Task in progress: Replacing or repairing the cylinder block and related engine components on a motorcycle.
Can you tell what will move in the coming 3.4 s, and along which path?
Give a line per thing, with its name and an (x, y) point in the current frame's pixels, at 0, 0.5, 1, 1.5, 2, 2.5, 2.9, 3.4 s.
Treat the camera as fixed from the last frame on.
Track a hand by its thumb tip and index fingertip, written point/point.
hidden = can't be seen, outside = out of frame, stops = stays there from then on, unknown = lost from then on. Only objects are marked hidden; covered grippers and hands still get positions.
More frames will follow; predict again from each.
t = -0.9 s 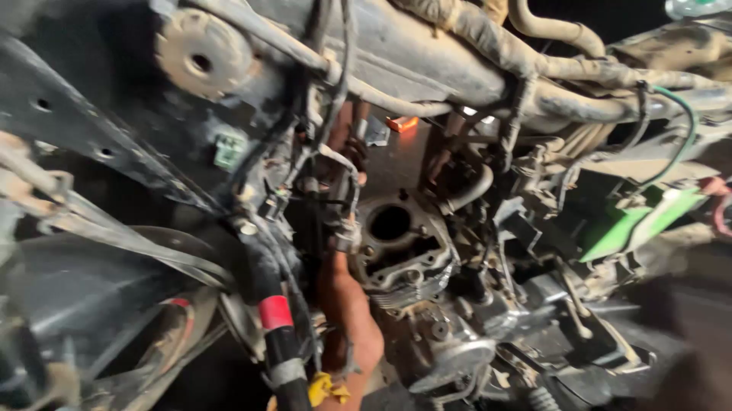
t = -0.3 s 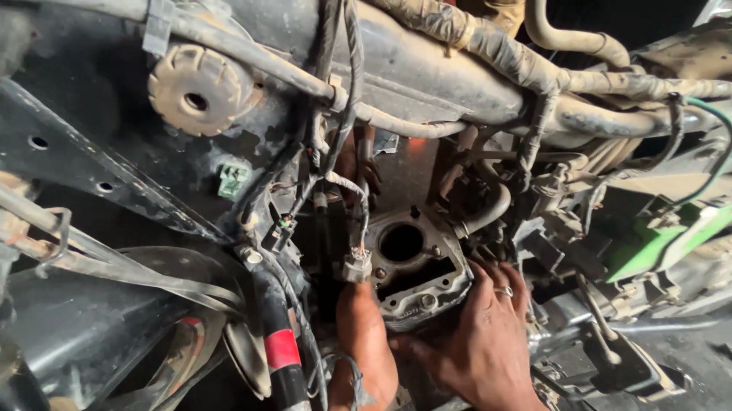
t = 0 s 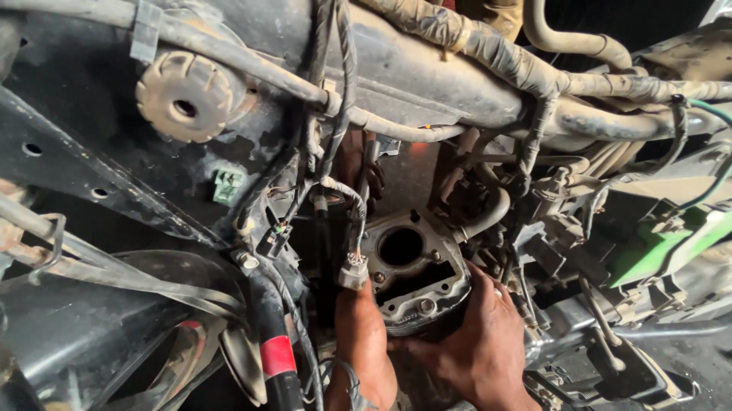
grey metal cylinder block: (413, 271) (420, 285) (421, 290) (423, 290) (422, 288) (419, 289) (423, 290) (440, 287)
left hand: (367, 310)/(376, 295) (367, 281)/(381, 286) (369, 290)/(380, 297) (371, 294)/(375, 291) (375, 304)/(379, 292) (379, 290)/(389, 315) (362, 302)/(367, 300) (382, 289)/(398, 323)
right hand: (402, 340)/(469, 256) (414, 359)/(475, 271) (408, 363)/(474, 278) (412, 363)/(479, 277) (412, 358)/(474, 279) (418, 363)/(472, 272) (410, 371)/(477, 282) outside

